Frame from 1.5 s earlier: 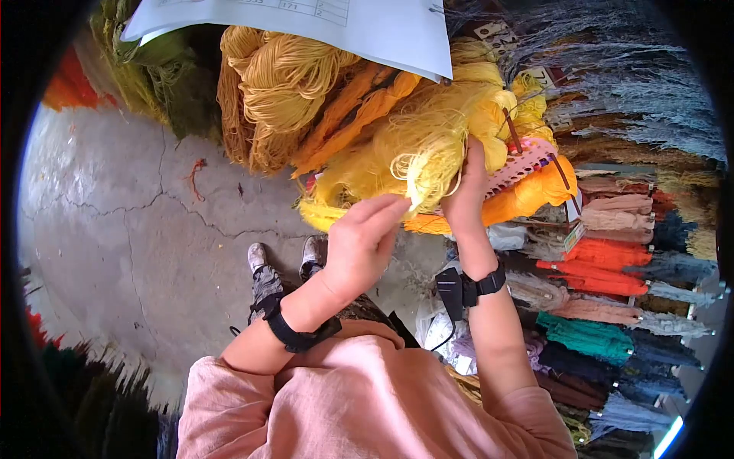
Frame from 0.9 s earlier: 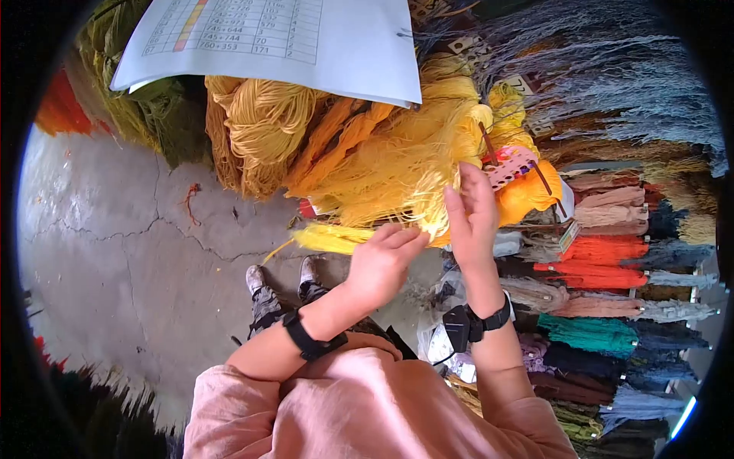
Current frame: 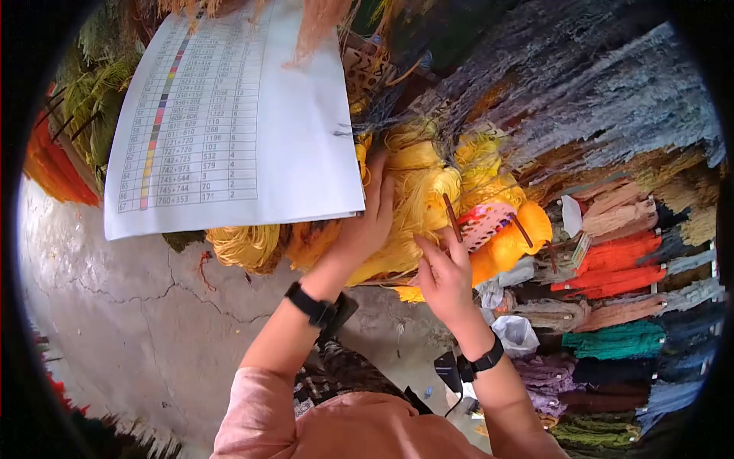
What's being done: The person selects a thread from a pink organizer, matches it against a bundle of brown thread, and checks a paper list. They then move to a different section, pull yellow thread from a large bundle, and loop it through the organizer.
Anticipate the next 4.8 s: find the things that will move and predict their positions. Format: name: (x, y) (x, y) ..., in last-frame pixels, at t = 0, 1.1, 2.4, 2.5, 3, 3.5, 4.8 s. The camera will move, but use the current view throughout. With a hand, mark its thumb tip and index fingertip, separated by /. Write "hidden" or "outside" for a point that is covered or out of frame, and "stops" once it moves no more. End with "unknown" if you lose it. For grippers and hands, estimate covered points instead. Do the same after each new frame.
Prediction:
large pale yellow thread bundle: (413, 212) (410, 206) (403, 205) (404, 206) (396, 214) stops
pink thread organizer card: (482, 224) (482, 224) (479, 225) (479, 226) (473, 232) (462, 246) (468, 248)
left hand: (388, 182)/(379, 156) (372, 182)/(360, 167) (360, 217)/(344, 228) (362, 225)/(358, 213) (333, 279)/(337, 271) (355, 291)/(352, 284) (424, 291)/(445, 275)
right hand: (427, 259)/(422, 240) (417, 251)/(416, 234) (436, 243)/(432, 230) (434, 244)/(431, 231) (427, 257)/(421, 239) (435, 281)/(433, 268) (383, 296)/(410, 263)

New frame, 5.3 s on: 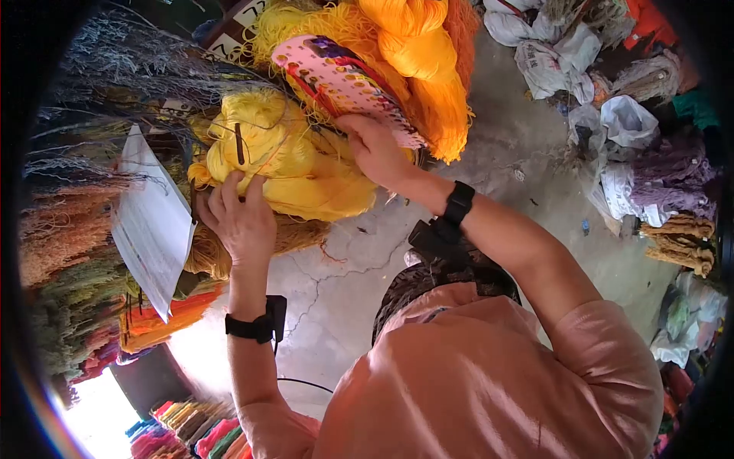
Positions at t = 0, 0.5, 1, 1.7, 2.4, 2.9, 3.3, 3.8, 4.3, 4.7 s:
large pale yellow thread bundle: (281, 149) (280, 148) (278, 150) (283, 195) (281, 197) (278, 198) (278, 181) (300, 158) (285, 138) (285, 138)
yellow thread strand: hidden hidden hidden hidden (292, 237) (285, 242) (319, 271) (373, 370) (245, 367) (209, 358)
left hand: (259, 197)/(258, 179) (261, 188)/(249, 178) (257, 186)/(248, 180) (296, 265)/(293, 262) (295, 246)/(291, 242) (285, 252)/(289, 248) (320, 294)/(324, 294) (345, 402)/(346, 404) (240, 370)/(241, 369) (207, 360)/(208, 352)
right hand: (351, 139)/(340, 122) (316, 134)/(321, 97) (313, 156)/(310, 154) (299, 177)/(287, 182) (296, 179)/(288, 180) (295, 192)/(289, 182) (299, 193)/(292, 166) (326, 159)/(329, 147) (241, 360)/(235, 352) (209, 370)/(214, 365)

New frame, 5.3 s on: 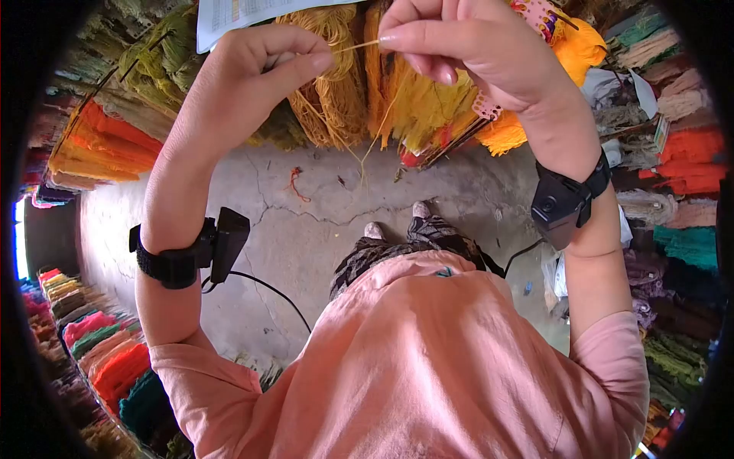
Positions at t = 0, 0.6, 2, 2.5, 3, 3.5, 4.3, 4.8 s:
yellow thread strand: (356, 47) (388, 55) (533, 57) (538, 56) (539, 56) (539, 59) (517, 52) (500, 74)
pink thread organizer card: (530, 17) (530, 17) (522, 43) (530, 55) (528, 57) (531, 53) (526, 48) (526, 48)
left hand: (312, 62)/(316, 56) outside/(330, 10) (509, 67)/(505, 55) (519, 71)/(517, 64) (513, 64)/(513, 57) (515, 58)/(515, 57) (504, 67)/(509, 59) (485, 86)/(485, 83)
right hand: (394, 39)/(394, 56) (439, 117)/(437, 121) (544, 66)/(540, 64) (547, 62)/(546, 61) (546, 61)/(545, 57) (537, 59)/(538, 57) (541, 89)/(539, 87) (540, 88)/(537, 87)

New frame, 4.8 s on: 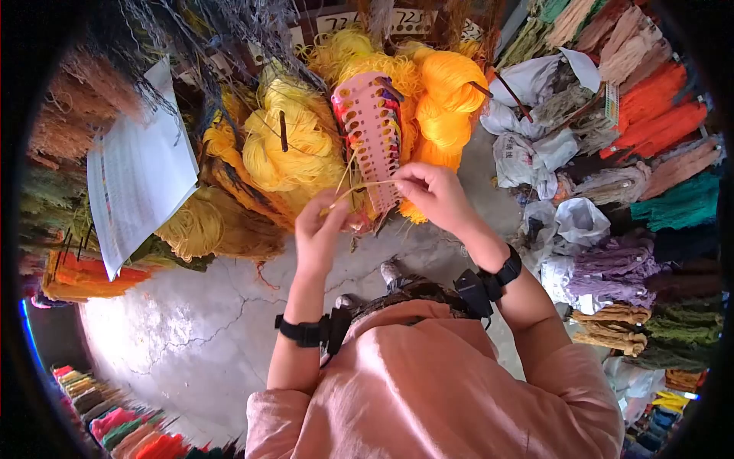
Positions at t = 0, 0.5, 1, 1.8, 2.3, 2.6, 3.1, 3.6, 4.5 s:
yellow thread strand: (350, 187) (292, 262) hidden hidden hidden hidden hidden hidden hidden
pink thread organizer card: (372, 138) (361, 142) (344, 133) stops
printed paper color list: (140, 178) (140, 178) (140, 178) (146, 209) (133, 217) (125, 219) (119, 212) (119, 222) (115, 203)
left hand: (338, 207)/(339, 203) (252, 326)/(255, 327) (115, 293)/(131, 275) (129, 313)/(124, 303) (83, 288)/(88, 284) unknown
right hand: (400, 183)/(399, 181) (389, 158)/(397, 140) (378, 195)/(377, 188) (198, 219)/(211, 228) (175, 208)/(189, 225) (174, 230)/(180, 236) (171, 236)/(178, 238) (170, 234)/(175, 239) (172, 229)/(176, 234)

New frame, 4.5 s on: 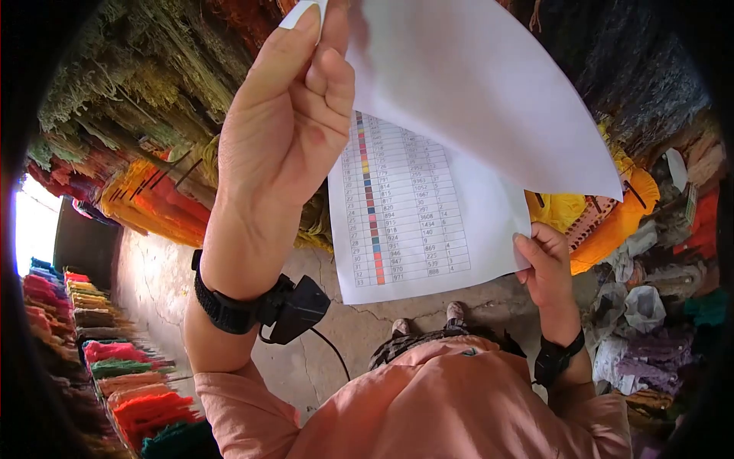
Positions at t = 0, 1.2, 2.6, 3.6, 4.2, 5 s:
pink thread organizer card: (591, 220) (591, 220) (604, 254) (589, 226) (593, 240) (616, 252)
printed paper color list: (430, 172) (415, 192) (422, 197) (449, 198) (430, 204) (433, 199)
left hand: (289, 32)/outside (330, 243)/(326, 220) (329, 266)/(320, 240) (347, 286)/(337, 264) (353, 307)/(354, 301) (605, 244)/(608, 232)
right hand: (520, 237)/(515, 242) (599, 253)/(597, 249) (606, 272)/(606, 278) (585, 250)/(584, 252) (596, 261)/(596, 257) (624, 268)/(611, 257)

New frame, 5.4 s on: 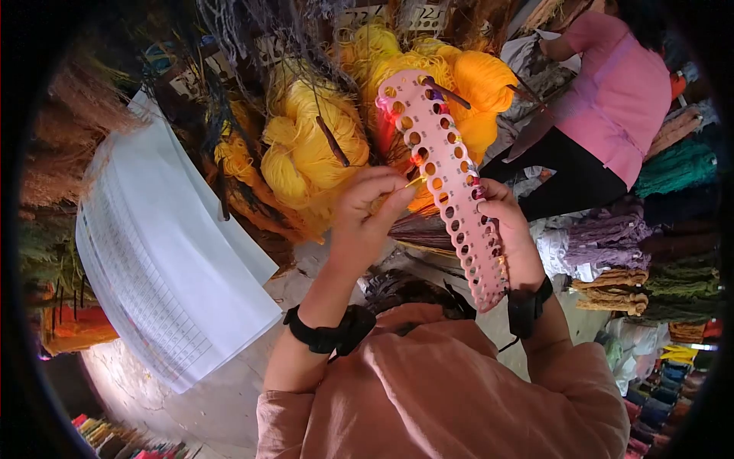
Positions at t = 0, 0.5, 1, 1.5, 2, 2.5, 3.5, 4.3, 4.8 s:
yellow thread strand: (415, 181) (415, 183) (393, 183) (394, 185) hidden hidden hidden (395, 197) (385, 197)
pink thread organizer card: (447, 184) (441, 185) (428, 178) (422, 174) (431, 165) (429, 152) (413, 141) (411, 140) (407, 146)
left hand: (411, 195)/(408, 187) (413, 196)/(412, 186) (385, 195)/(389, 187) (384, 203)/(390, 188) (392, 196)/(395, 198) (359, 207)/(363, 205) (383, 204)/(386, 204) (393, 214)/(396, 210) (382, 227)/(387, 218)
right hand: (480, 205)/(465, 192) (474, 205)/(472, 205) (457, 209)/(462, 206) (448, 204)/(455, 200) (451, 190)/(446, 171) (440, 181)/(441, 168) (426, 187)/(418, 182) (424, 196)/(416, 198) (446, 142)/(437, 132)

